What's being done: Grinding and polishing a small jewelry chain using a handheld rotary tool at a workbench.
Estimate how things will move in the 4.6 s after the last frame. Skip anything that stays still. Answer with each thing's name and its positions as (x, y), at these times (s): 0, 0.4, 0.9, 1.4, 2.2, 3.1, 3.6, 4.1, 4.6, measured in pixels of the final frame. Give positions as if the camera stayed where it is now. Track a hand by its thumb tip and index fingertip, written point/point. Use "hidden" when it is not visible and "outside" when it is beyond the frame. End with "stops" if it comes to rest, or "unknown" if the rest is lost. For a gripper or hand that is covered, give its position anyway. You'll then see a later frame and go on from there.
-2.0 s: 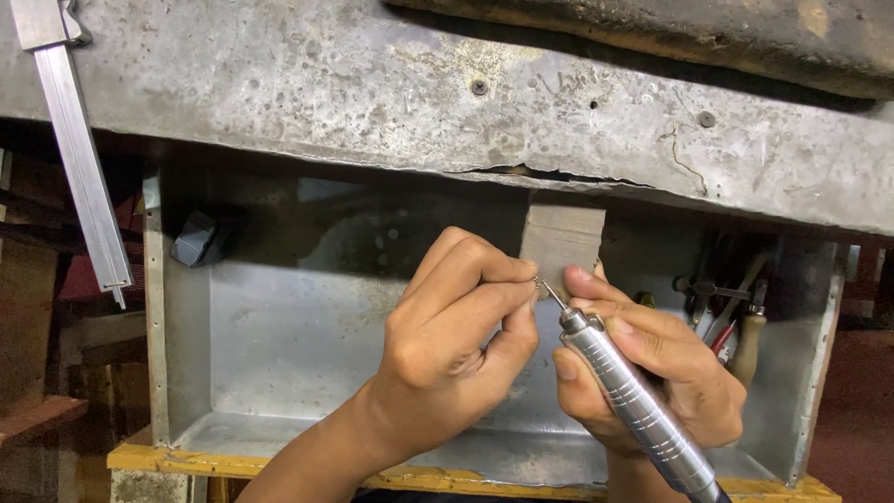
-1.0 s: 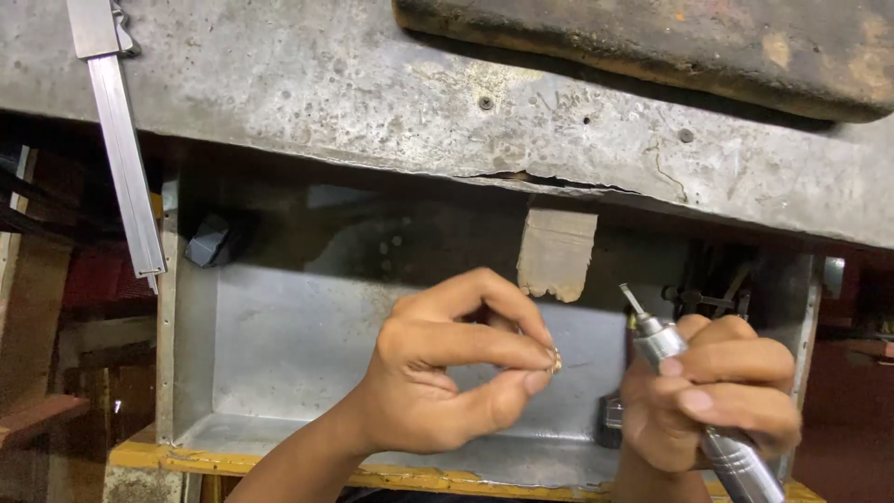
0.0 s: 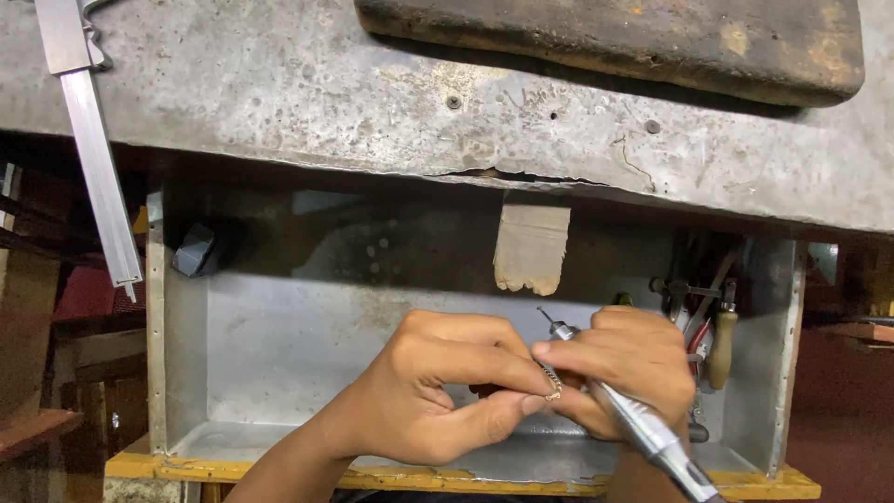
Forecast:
silver rotary tool handpiece: (631, 414) (668, 412) (667, 412) (665, 411) (660, 411) (661, 409) (631, 401) (690, 368) (608, 388)
thin gold jewelry chain: (552, 386) (564, 370) (564, 366) (565, 368) (570, 374) (562, 363) (559, 395) (496, 295) (497, 277)
left hand: (535, 392)/(548, 395) (531, 376)/(541, 385) (537, 376)/(546, 375) (537, 381)/(543, 388) (540, 389)/(544, 400) (534, 375)/(537, 384) (546, 403)/(554, 419) (483, 308)/(498, 308) (485, 299)/(499, 284)
right hand: (538, 389)/(541, 353) (588, 375)/(587, 355) (588, 372)/(589, 356) (589, 367)/(589, 350) (587, 372)/(585, 349) (586, 357)/(585, 342) (564, 364)/(556, 347) (681, 330)/(683, 289) (563, 366)/(611, 329)

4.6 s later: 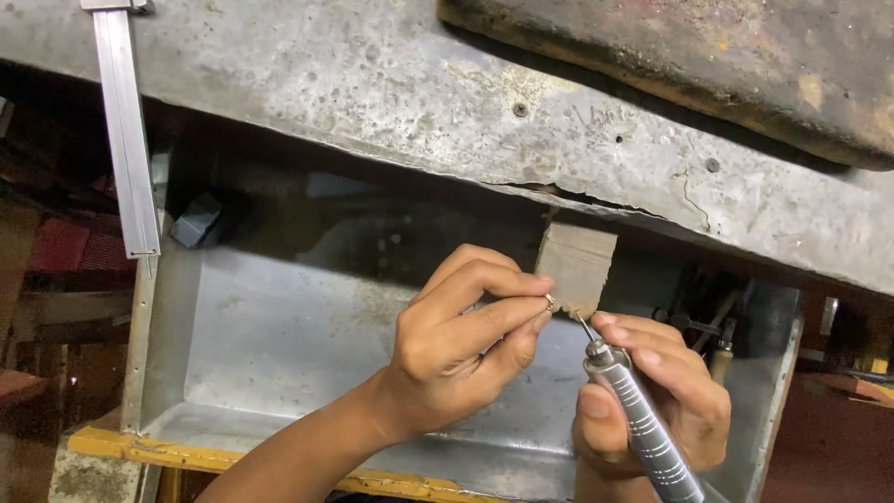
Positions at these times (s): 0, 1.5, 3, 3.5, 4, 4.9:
left hand: (538, 322)/(548, 306) (547, 309)/(545, 307) (553, 307)/(547, 307) (553, 306)/(550, 307) (554, 305)/(552, 305) (555, 318)/(556, 323)
right hand: (597, 397)/(649, 365) (586, 377)/(628, 361) (581, 375)/(627, 360) (581, 374)/(627, 360) (577, 371)/(628, 356) (578, 364)/(623, 361)

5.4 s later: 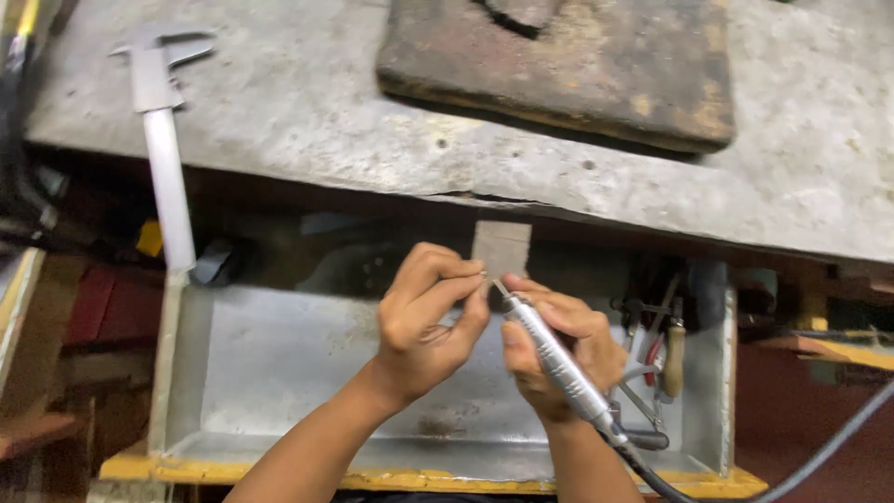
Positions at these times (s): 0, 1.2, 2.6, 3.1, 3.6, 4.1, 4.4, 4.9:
silver rotary tool handpiece: (560, 363) (562, 362) (659, 401) (617, 359) (576, 365) (558, 360) stops
thin gold jewelry chain: (485, 274) (491, 275) (497, 308) (496, 308) (489, 276) (486, 271) stops
right hand: (502, 327)/(537, 313) (505, 327)/(544, 311) (594, 353)/(617, 327) (562, 318)/(591, 303) (525, 332)/(552, 314) (505, 332)/(538, 316) stops

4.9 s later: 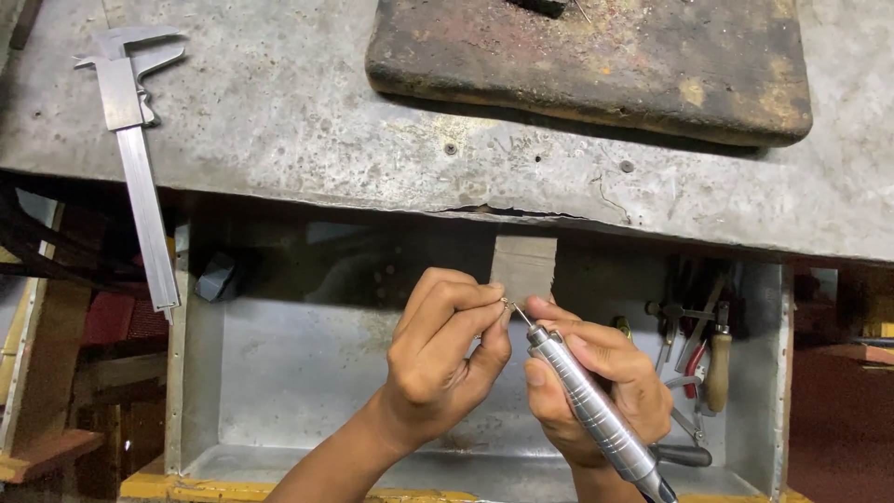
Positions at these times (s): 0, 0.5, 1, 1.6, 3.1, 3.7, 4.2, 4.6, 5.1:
silver rotary tool handpiece: (591, 405) (589, 402) (588, 403) (589, 404) (625, 411) (604, 413) (616, 400) stops
thin gold jewelry chain: (506, 300) (505, 300) (504, 300) (507, 301) (503, 306) (535, 378) (538, 369) (540, 372) (537, 381)
left hand: (505, 311)/(500, 308) (504, 310)/(500, 309) (505, 309)/(501, 309) (505, 309)/(502, 309) (499, 314)/(500, 313) (525, 382)/(530, 384) (528, 376)/(533, 372) (528, 383)/(536, 389) (528, 378)/(539, 384)
right hand: (528, 367)/(567, 348) (527, 366)/(568, 345) (521, 366)/(566, 346) (524, 365)/(567, 345) (569, 388)/(596, 353) (533, 377)/(527, 357) (550, 363)/(552, 358) (547, 360)/(549, 354) (550, 351)/(547, 339)

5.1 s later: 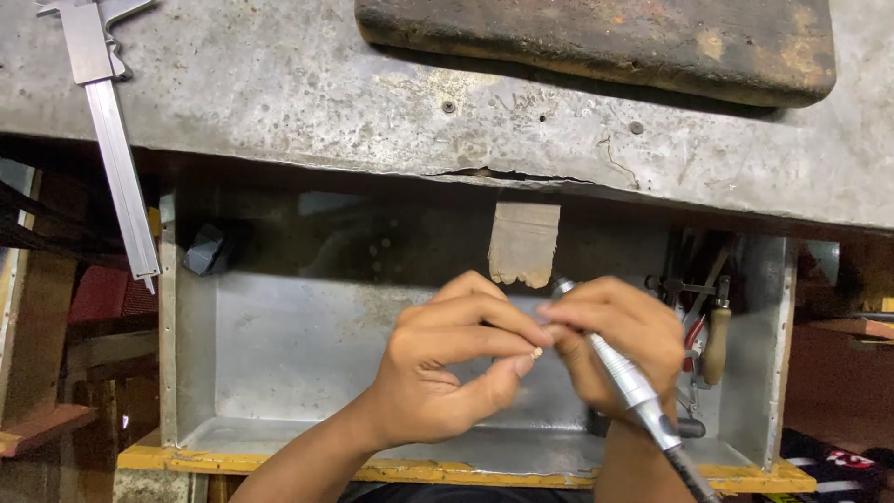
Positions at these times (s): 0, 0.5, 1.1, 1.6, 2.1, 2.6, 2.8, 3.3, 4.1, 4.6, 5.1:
silver rotary tool handpiece: (619, 369) (617, 377) (593, 374) stops
thin gold jewelry chain: (538, 351) (499, 279) (504, 268) stops
left hand: (528, 348)/(540, 354) (491, 281)/(495, 285) (497, 270)/(498, 277) (495, 270)/(498, 277) (497, 270)/(497, 277) (497, 271)/(497, 279) stops
right hand: (550, 321)/(547, 310) (559, 345)/(608, 314) (533, 340)/(571, 313) stops

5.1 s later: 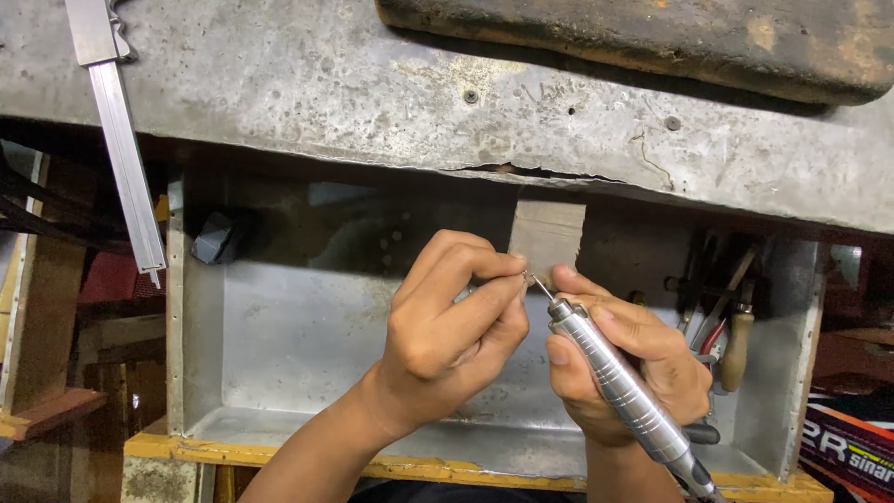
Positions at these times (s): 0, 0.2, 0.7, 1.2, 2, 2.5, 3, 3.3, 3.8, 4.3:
silver rotary tool handpiece: (617, 381) (616, 383) (616, 384) (617, 383) (669, 412) (624, 396) (655, 390) stops
thin gold jewelry chain: (527, 275) (527, 275) (528, 277) (527, 276) (522, 294) (549, 354) (563, 344) stops
left hand: (519, 277)/(516, 291) (519, 275)/(515, 293) (521, 278)/(517, 291) (519, 277)/(516, 291) (515, 302)/(520, 306) (535, 358)/(550, 359) (537, 348)/(546, 349) (541, 354)/(550, 348) (540, 350)/(549, 350) (537, 347)/(543, 352)
right hand: (546, 345)/(593, 317) (545, 348)/(591, 318) (546, 346)/(593, 318) (546, 345)/(593, 317) (612, 365)/(639, 346) (543, 348)/(540, 330) (580, 343)/(587, 338) stops

